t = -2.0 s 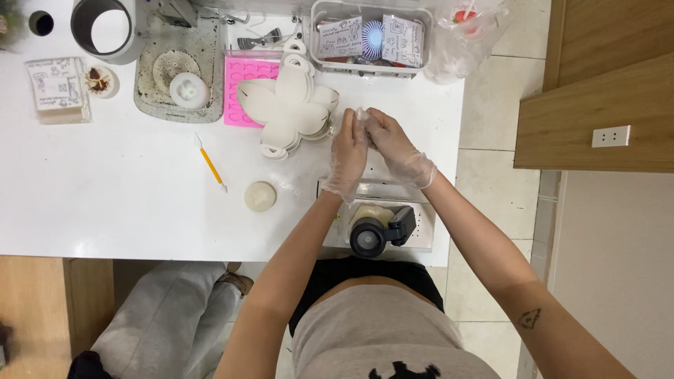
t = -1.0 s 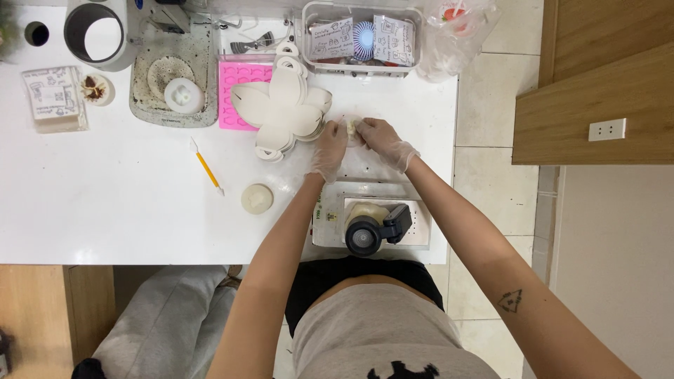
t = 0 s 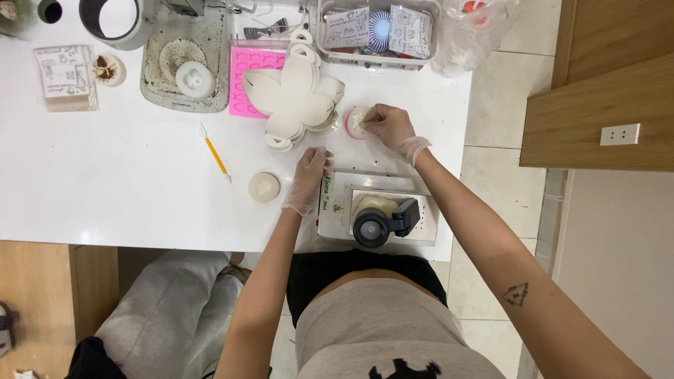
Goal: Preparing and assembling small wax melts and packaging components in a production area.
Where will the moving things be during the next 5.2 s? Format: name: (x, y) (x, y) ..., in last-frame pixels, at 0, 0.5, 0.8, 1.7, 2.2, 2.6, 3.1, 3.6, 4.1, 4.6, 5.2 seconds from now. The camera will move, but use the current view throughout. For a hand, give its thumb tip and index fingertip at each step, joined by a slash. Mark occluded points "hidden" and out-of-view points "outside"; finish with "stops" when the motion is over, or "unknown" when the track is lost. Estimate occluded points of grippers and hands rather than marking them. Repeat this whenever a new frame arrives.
cream wax strip: (325, 161) (317, 164) (318, 163) (350, 145) (352, 140) (356, 123) (363, 126) (327, 129) (323, 151) (332, 144) (340, 138)
left hand: (322, 149)/(330, 156) (307, 145)/(321, 143) (310, 152)/(314, 138) (345, 148)/(358, 141) (345, 128)/(361, 119) (346, 115)/(364, 124) (348, 117)/(359, 116) (310, 120)/(331, 111) (311, 143)/(327, 158) (322, 140)/(334, 151) (329, 129)/(339, 145)
right hand: (365, 126)/(367, 122) (368, 125)/(370, 120) (367, 124)/(368, 114) (366, 130)/(360, 127) (362, 135)/(354, 123) (357, 124)/(365, 127) (375, 107)/(368, 136) (367, 106)/(371, 120) (369, 111)/(366, 101) (369, 117)/(366, 108) (360, 127)/(356, 122)

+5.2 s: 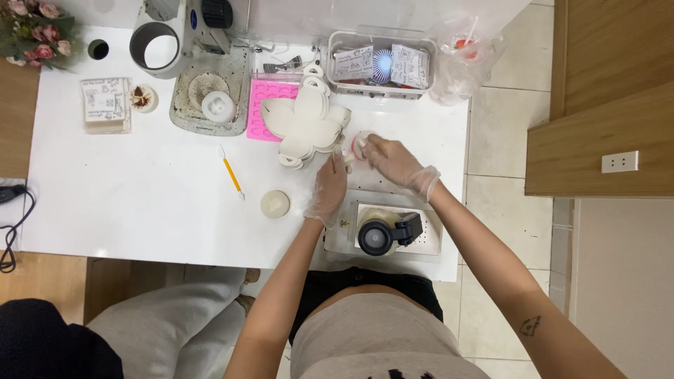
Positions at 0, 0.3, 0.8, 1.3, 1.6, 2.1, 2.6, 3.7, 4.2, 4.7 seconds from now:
cream wax strip: (348, 159) (357, 145) (360, 148) (365, 147) (329, 141) (322, 165) (329, 164) hidden hidden hidden
left hand: (337, 150)/(346, 166) (348, 136)/(362, 157) (346, 130)/(364, 151) (346, 130)/(368, 150) (309, 129)/(337, 147) (307, 153)/(324, 176) (318, 154)/(332, 173) (366, 150)/(369, 155) (379, 150)/(387, 152) (394, 144)/(391, 150)
right hand: (365, 147)/(361, 145) (360, 143)/(355, 146) (365, 135)/(353, 145) (374, 135)/(360, 148) (387, 116)/(382, 135) (373, 139)/(376, 136) (371, 142)/(369, 135) (376, 149)/(369, 147) (394, 143)/(378, 154) (404, 142)/(384, 151)

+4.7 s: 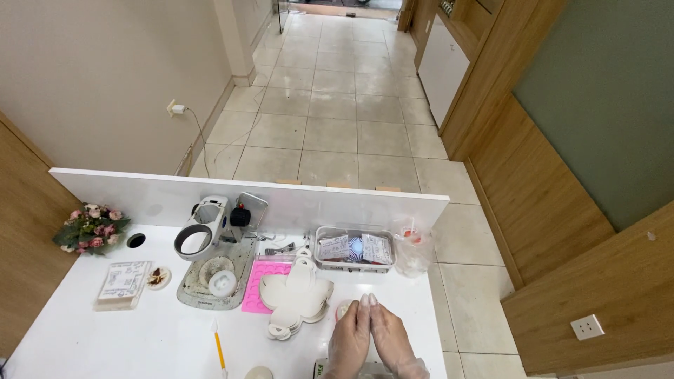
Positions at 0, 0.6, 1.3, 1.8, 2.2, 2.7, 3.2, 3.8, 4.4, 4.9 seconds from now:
round white silicone mold: (222, 283) (222, 283) (222, 283) (222, 283) (232, 277) (237, 277) (321, 286) (390, 324) hidden hidden
cream wax strip: hidden hidden (366, 319) (378, 301) (437, 297) (462, 313) (457, 294) (433, 329) (394, 310) hidden
left hand: (365, 302)/(366, 310) (359, 311)/(361, 318) (347, 315)/(363, 329) (317, 298)/(321, 318) (240, 293)/(216, 265) (242, 285)/(229, 275) (331, 305)/(315, 277) (385, 349)/(391, 309) (390, 299)/(392, 323) (390, 289)/(392, 311)
right hand: (374, 301)/(361, 312) (364, 309)/(359, 323) (357, 313)/(361, 330) (382, 284)/(382, 311) (442, 279)/(445, 307) (471, 298)/(464, 325) (468, 292)/(454, 298) (432, 332)/(432, 325) (391, 315)/(393, 313) (395, 288)/(396, 309)

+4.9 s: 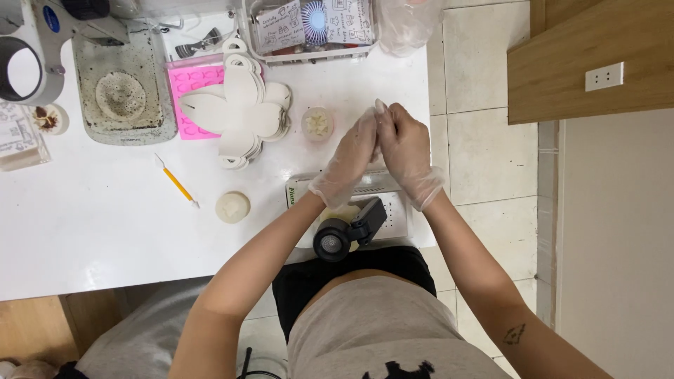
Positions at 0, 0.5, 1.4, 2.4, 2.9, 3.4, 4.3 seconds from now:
left hand: (373, 109)/(376, 131) (377, 113)/(386, 118) (372, 116)/(383, 138) (387, 124)/(375, 153) (377, 117)/(366, 150) (344, 113)/(333, 113) (280, 181)/(286, 204)
right hand: (380, 107)/(380, 133) (390, 108)/(382, 139) (383, 117)/(390, 147) (373, 124)/(369, 140) (367, 121)/(360, 134) (375, 114)/(384, 129) (363, 143)/(374, 139)

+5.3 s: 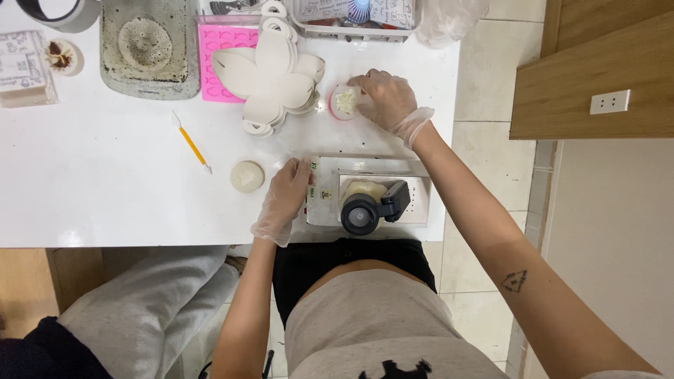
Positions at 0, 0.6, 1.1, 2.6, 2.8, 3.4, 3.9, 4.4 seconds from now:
left hand: (307, 159)/(308, 181) (309, 159)/(311, 173) (310, 154)/(312, 164) (351, 121)/(357, 106) (349, 121)/(356, 106) (394, 117)/(389, 111) (394, 121)/(391, 118) (394, 120)/(389, 120)
right hand: (358, 107)/(353, 84) (349, 111)/(346, 88) (347, 106)/(344, 94) (405, 122)/(406, 111) (410, 125)/(409, 109) (411, 118)/(415, 101) (416, 117)/(415, 105) (415, 119)/(416, 113)

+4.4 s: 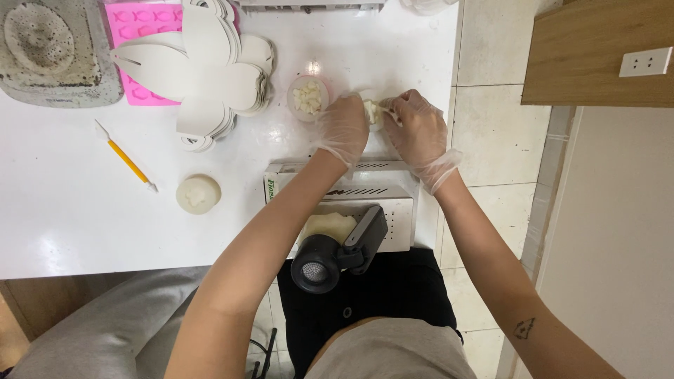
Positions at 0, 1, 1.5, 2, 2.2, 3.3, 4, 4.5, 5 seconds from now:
left hand: (361, 113)/(356, 113) (278, 140)/(271, 120) (285, 142)/(282, 125) (292, 132)/(289, 100) (295, 138)/(297, 102) (366, 127)/(367, 104) (367, 105)/(370, 94) (363, 111)/(356, 97) (335, 143)/(319, 140)
right hand: (384, 116)/(385, 108) (311, 115)/(307, 93) (313, 113)/(310, 97) (347, 106)/(349, 98) (374, 119)/(378, 112) (381, 123)/(382, 118) (383, 118)/(383, 114) (386, 114)/(384, 113) (376, 116)/(378, 107)

